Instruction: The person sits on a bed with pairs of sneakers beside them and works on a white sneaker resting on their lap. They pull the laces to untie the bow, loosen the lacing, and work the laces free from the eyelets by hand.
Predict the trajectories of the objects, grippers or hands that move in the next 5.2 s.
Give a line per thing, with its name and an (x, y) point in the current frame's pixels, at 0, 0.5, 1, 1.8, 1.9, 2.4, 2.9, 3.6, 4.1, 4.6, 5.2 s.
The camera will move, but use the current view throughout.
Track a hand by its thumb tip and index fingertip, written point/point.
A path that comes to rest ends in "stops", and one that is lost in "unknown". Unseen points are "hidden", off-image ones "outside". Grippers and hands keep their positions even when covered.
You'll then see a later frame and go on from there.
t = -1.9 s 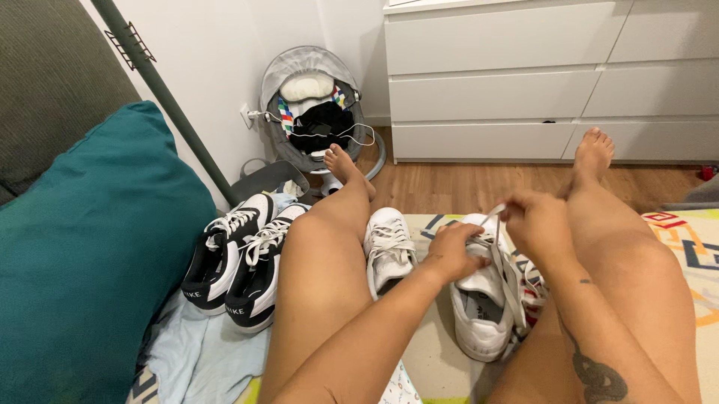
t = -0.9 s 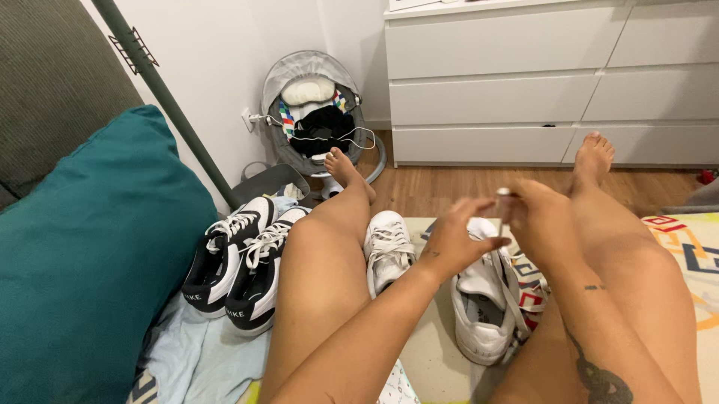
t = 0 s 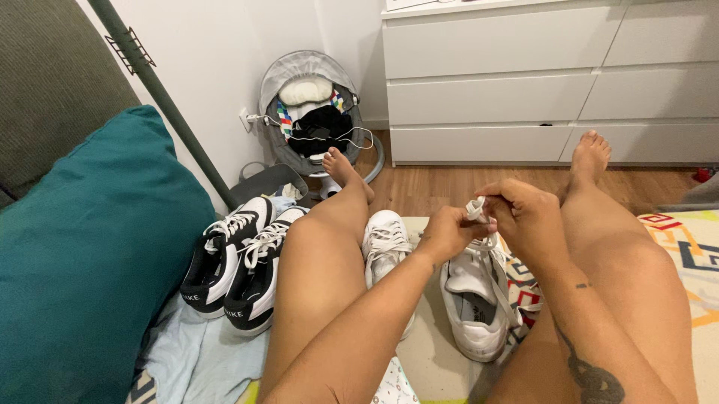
white sneaker: (474, 292) (473, 281) (481, 269) (489, 293) (489, 293) (485, 293) (486, 295) (482, 293) stops
white shoelace: (479, 213) (471, 213) (500, 222) (497, 246) (497, 245) (492, 243) (505, 241) (484, 237) (487, 241) (486, 240) (476, 238)
left hand: (491, 231)/(486, 230) (458, 227)/(461, 217) (509, 258)/(489, 209) (491, 256)/(486, 244) (493, 248)/(488, 232) (494, 249)/(485, 239) (501, 253)/(490, 257) (488, 247)/(477, 245) (486, 254)/(481, 258) (479, 248)/(474, 250) (461, 246)/(459, 237)
right hand: (499, 200)/(492, 189) (501, 216)/(501, 215) (510, 206)/(511, 207) (494, 242)/(501, 248) (495, 237)/(505, 249) (502, 234)/(502, 237) (510, 231)/(511, 241) (497, 234)/(499, 222) (489, 244)/(506, 262) (489, 253)/(504, 251) (488, 229)/(485, 226)

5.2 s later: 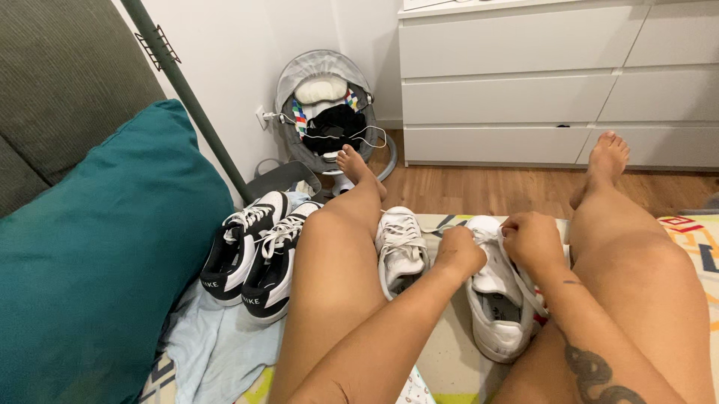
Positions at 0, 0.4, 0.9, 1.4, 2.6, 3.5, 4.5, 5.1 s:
white shoelace: (492, 239) (538, 231) (553, 234) (498, 244) (457, 195) (449, 232) (452, 210) (463, 214)
left hand: (477, 247)/(475, 237) (473, 248)/(468, 233) (492, 248)/(491, 245) (485, 254)/(485, 248) (436, 174)/(438, 178) (437, 230)/(425, 211) (470, 186)/(460, 185) (448, 198)/(440, 197)
right hand: (506, 230)/(502, 228) (569, 195)/(563, 198) (589, 198)/(624, 172) (502, 255)/(508, 251) (515, 251)/(522, 246) (509, 251)/(517, 245) stops

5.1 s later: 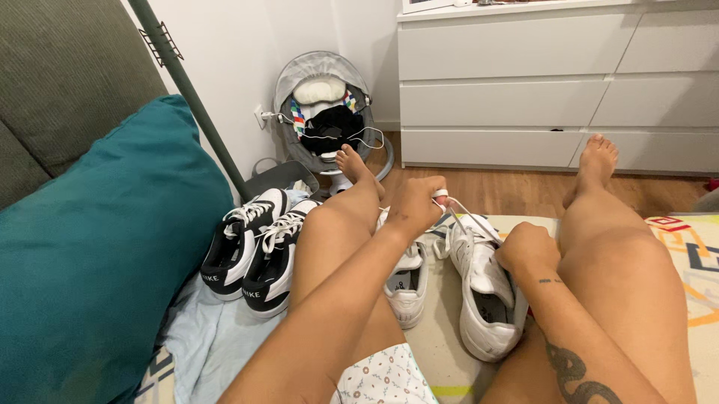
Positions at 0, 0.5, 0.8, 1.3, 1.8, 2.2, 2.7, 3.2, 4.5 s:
white sneaker: (486, 290) (483, 290) (485, 290) (484, 289) (479, 284) (481, 286) (487, 294) (476, 301) (487, 300)
white shoelace: (461, 213) (448, 191) (458, 211) (458, 233) (420, 213) (381, 214) (482, 237) (480, 247) (488, 251)
left hand: (447, 197)/(439, 195) (423, 169)/(414, 174) (451, 201)/(446, 175) (460, 231)/(465, 236) (393, 205)/(389, 199) (355, 148)/(355, 151) (481, 248)/(473, 241) (459, 253)/(461, 246) (459, 252)/(454, 250)
right hand: (504, 254)/(516, 246) (505, 254)/(516, 245) (503, 254)/(518, 246) (507, 252)/(519, 247) (494, 248)/(483, 240) (483, 242)/(481, 236) (488, 242)/(503, 244) (486, 248)/(502, 255) (501, 261)/(519, 264)

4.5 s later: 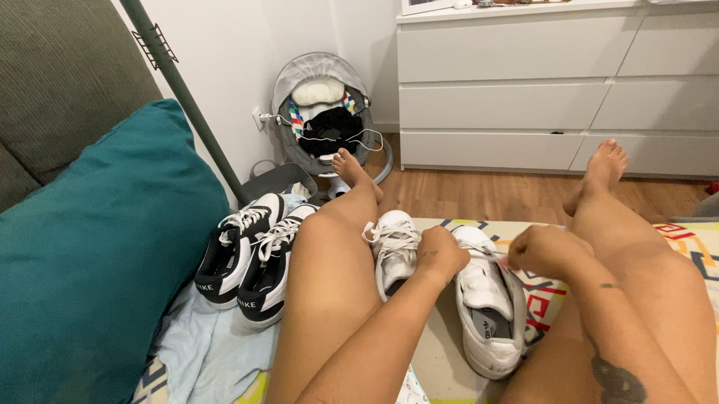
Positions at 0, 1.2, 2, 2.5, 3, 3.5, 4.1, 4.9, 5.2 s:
white sneaker: (486, 303) (485, 304) (494, 309) (498, 308) (499, 307) (501, 306) (506, 299) (502, 299) (499, 301)
white shoelace: (488, 254) (542, 230) (501, 255) (489, 235) (493, 244) (468, 197) (434, 188) (435, 231) (464, 248)
left hand: (458, 254)/(453, 252) (459, 258)/(452, 252) (500, 264)/(495, 255) (497, 233)/(476, 236) (504, 240)/(480, 233) (438, 172)/(432, 196) (407, 139)/(405, 169) (436, 167)/(422, 197) (438, 257)/(435, 250)
right hand: (501, 264)/(519, 267) (569, 195)/(557, 200) (505, 267)/(511, 260) (515, 264)/(528, 255) (514, 259)/(533, 251) (528, 259)/(544, 252) (526, 259)/(541, 250) (515, 252)/(530, 251) (520, 254)/(533, 249)

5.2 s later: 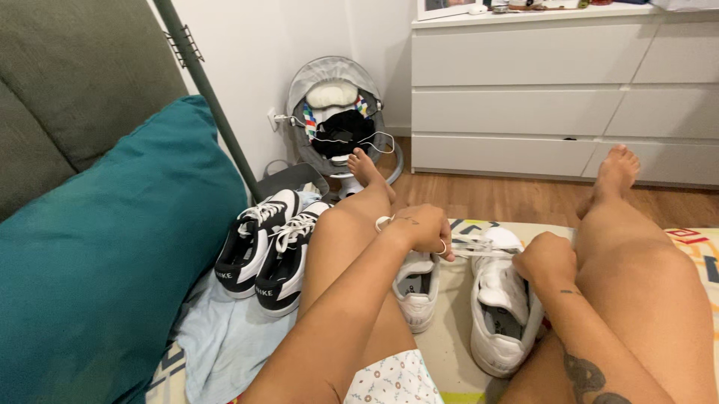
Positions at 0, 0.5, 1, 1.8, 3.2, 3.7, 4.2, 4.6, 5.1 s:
white sneaker: (503, 303) (500, 306) (498, 304) (498, 304) (497, 304) (494, 304) (486, 308) (491, 316) (493, 316)
white shoelace: (470, 248) (478, 251) (473, 240) (485, 241) (449, 241) (483, 246) (498, 242) (522, 230) (494, 263)
left hand: (444, 256)/(441, 250) (489, 246)/(489, 254) (481, 240)/(475, 238) (478, 244)/(480, 241) (431, 226)/(420, 208) (478, 249)/(476, 246) (466, 252)/(462, 245) (472, 257)/(466, 250) (468, 258)/(464, 251)
right hand: (525, 257)/(538, 253) (528, 257)/(531, 259) (525, 250)/(538, 251) (509, 252)/(525, 251) (487, 250)/(485, 247) (495, 247)/(492, 243) (511, 233)/(505, 234) (511, 243)/(519, 229) (500, 286)/(529, 280)

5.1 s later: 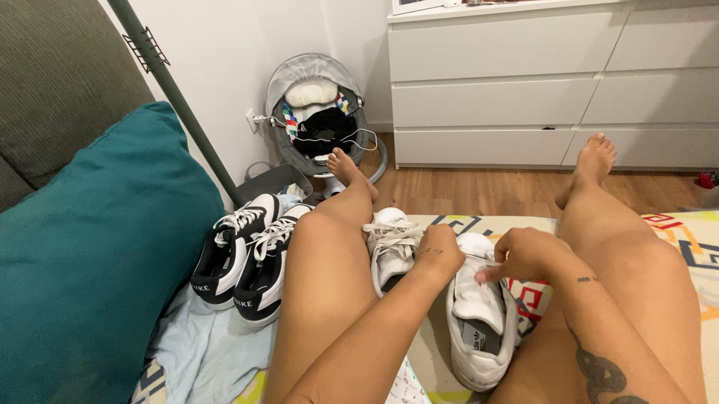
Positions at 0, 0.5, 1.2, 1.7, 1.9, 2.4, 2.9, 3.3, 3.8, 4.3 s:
white shoelace: (479, 257) (490, 257) (490, 258) (512, 227) (496, 255) (504, 259) (528, 259) (490, 261) (487, 255) (498, 233)
left hand: (454, 253)/(449, 246) (454, 257)/(448, 251) (452, 254)/(445, 246) (452, 255)/(448, 256) (454, 255)/(446, 252) (454, 256)/(449, 259) (463, 246)/(469, 232) (485, 266)/(475, 253) (494, 254)/(482, 256) (490, 178)/(471, 200)
right hand: (485, 279)/(513, 271) (492, 237)/(510, 233) (506, 271)/(516, 253) (535, 194)/(538, 193) (496, 252)/(511, 218) (522, 261)/(530, 264) (553, 218)/(561, 207) (491, 275)/(507, 279) (509, 279)/(513, 273) (510, 279)/(520, 272)

